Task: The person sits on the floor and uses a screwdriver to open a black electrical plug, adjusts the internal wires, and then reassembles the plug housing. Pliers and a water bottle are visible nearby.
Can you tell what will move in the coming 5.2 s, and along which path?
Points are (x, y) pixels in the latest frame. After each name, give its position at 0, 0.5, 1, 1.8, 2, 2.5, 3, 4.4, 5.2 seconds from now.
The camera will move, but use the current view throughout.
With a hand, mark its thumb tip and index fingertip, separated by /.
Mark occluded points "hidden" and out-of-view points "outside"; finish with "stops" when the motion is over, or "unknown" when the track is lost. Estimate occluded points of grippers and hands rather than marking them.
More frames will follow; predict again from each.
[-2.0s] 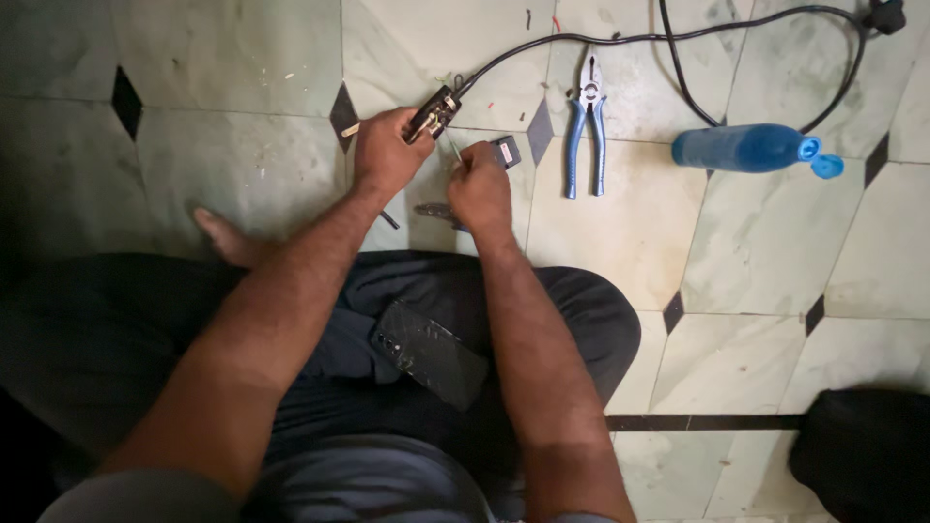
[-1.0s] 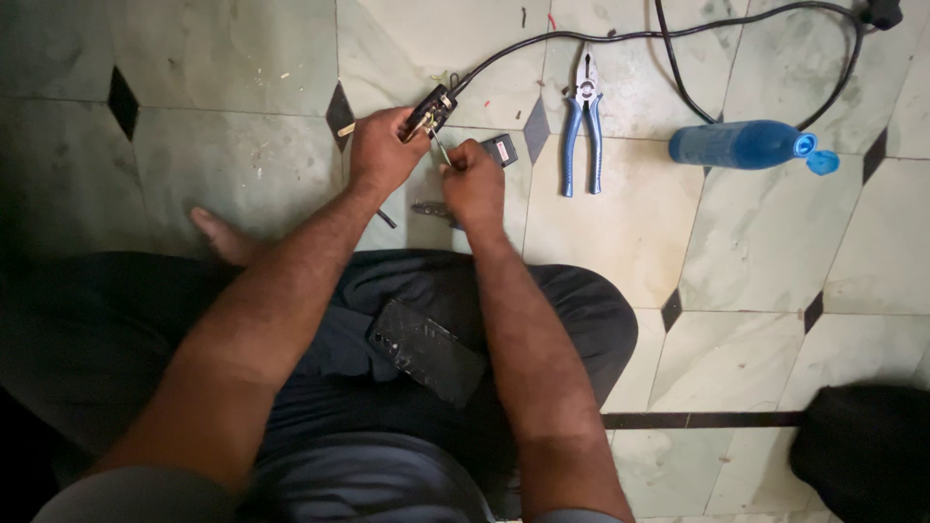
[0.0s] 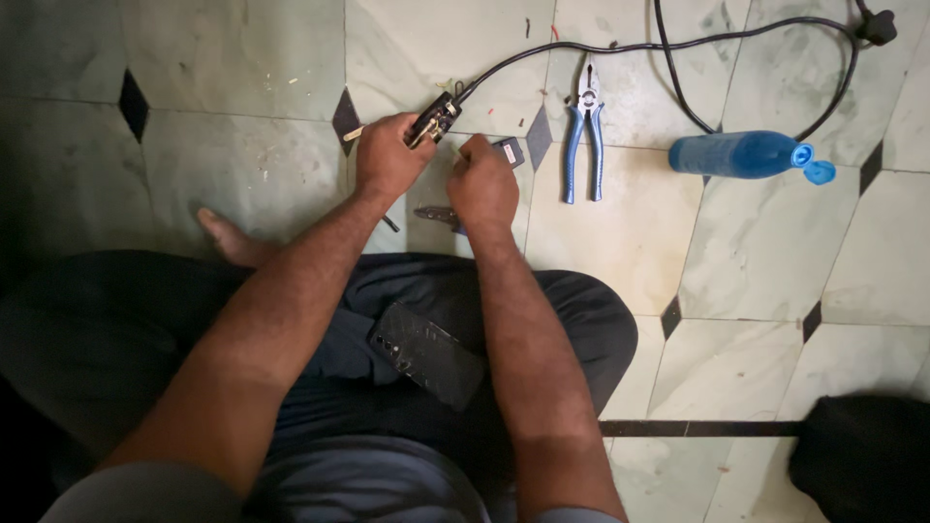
right hand: (463, 160)/(467, 155) (450, 145)/(448, 139) (474, 154)/(482, 139) (467, 150)/(474, 145) (467, 151)/(474, 143) (464, 152)/(472, 144) (463, 142)/(476, 158) (458, 156)/(474, 149) (460, 143)/(470, 156)

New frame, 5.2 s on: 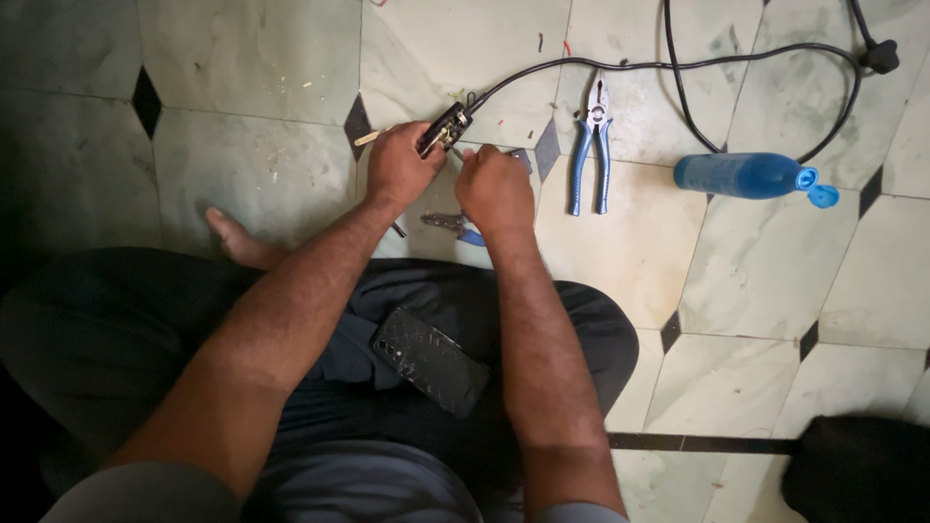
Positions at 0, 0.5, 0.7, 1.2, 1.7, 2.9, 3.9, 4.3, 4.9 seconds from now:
small screwdriver: (462, 157) (481, 120) (451, 130) stops
short wire with cream sleeve: (366, 138) (366, 138) (366, 138) (366, 138) (366, 138) (366, 138) (381, 127) (397, 127) (396, 124)
left hand: (440, 146)/(433, 138) (440, 142)/(435, 129) (442, 143)/(437, 128) (443, 147)/(439, 137) (435, 149)/(439, 139) (380, 89)/(381, 84) (383, 133)/(384, 126) (420, 133)/(419, 129) (420, 125)/(433, 122)
right hand: (467, 151)/(476, 163) (467, 140)/(480, 114) (452, 141)/(445, 112) stops

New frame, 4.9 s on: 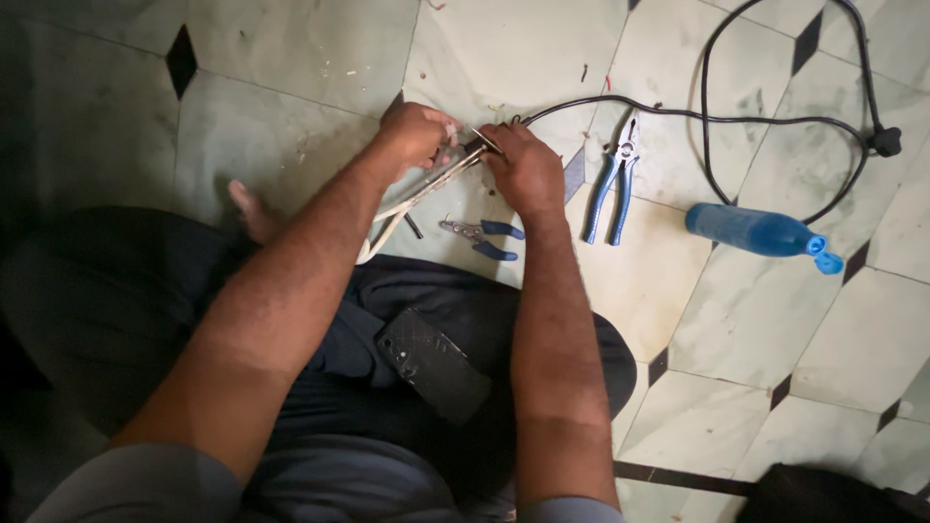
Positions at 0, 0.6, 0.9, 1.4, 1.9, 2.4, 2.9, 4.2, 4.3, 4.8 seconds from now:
left hand: (449, 132)/(462, 131) (437, 136)/(455, 118) (451, 140)/(459, 131) (456, 144)/(476, 129) (469, 147)/(486, 123) (469, 141)/(488, 126) (469, 141)/(478, 140) (454, 120)/(451, 123) (459, 122)/(459, 125) (454, 129)/(464, 123)

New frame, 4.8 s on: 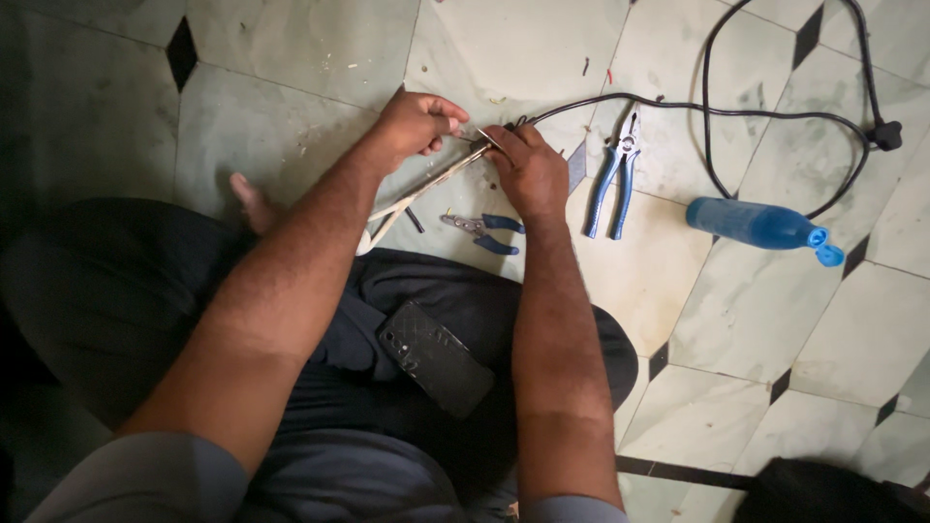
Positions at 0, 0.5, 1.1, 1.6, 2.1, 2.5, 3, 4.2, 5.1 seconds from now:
short wire with cream sleeve: (456, 131) (456, 118) (451, 127) (461, 113) (444, 113) (448, 116) (451, 122) (461, 120) (459, 128)

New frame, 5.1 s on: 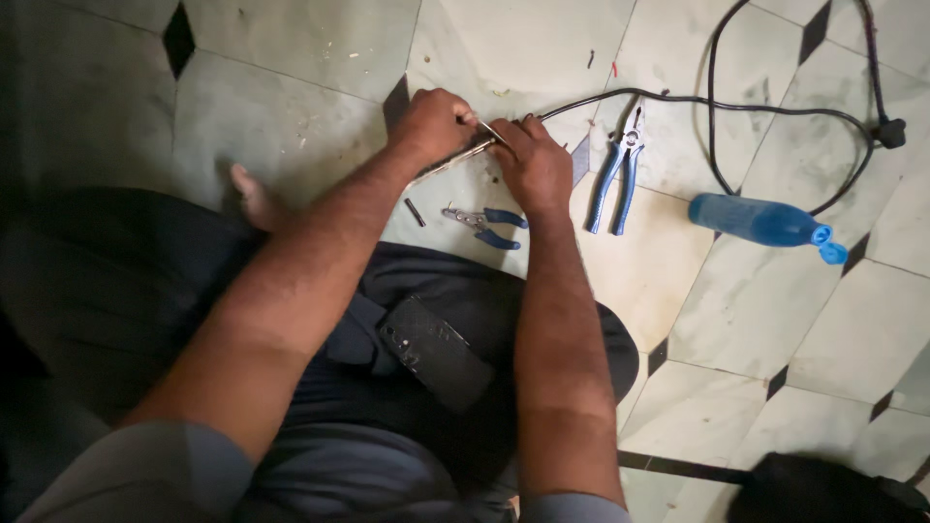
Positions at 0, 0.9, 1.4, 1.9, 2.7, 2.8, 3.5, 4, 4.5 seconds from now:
short wire with cream sleeve: (462, 119) (463, 124) (460, 127) (464, 121) (468, 121) (471, 121) (473, 130) (471, 137) (469, 137)

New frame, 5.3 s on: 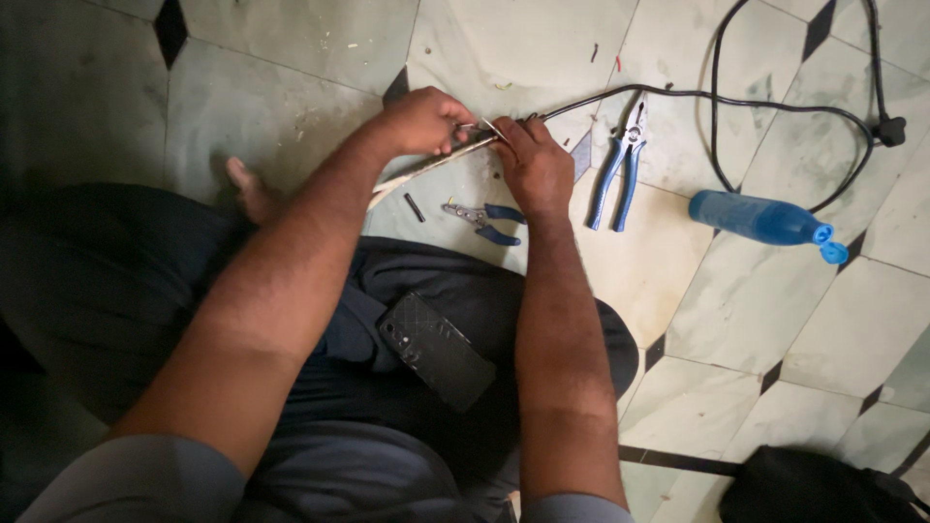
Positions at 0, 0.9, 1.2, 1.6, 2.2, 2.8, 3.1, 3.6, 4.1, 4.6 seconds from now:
left hand: (447, 129)/(471, 124) (465, 127)/(481, 118) (466, 135)/(485, 129) (464, 135)/(484, 130) (463, 137)/(476, 132) (469, 139)/(473, 130) (474, 160)/(471, 129) (474, 157)/(469, 131) (460, 128)/(473, 112) (453, 120)/(459, 107)

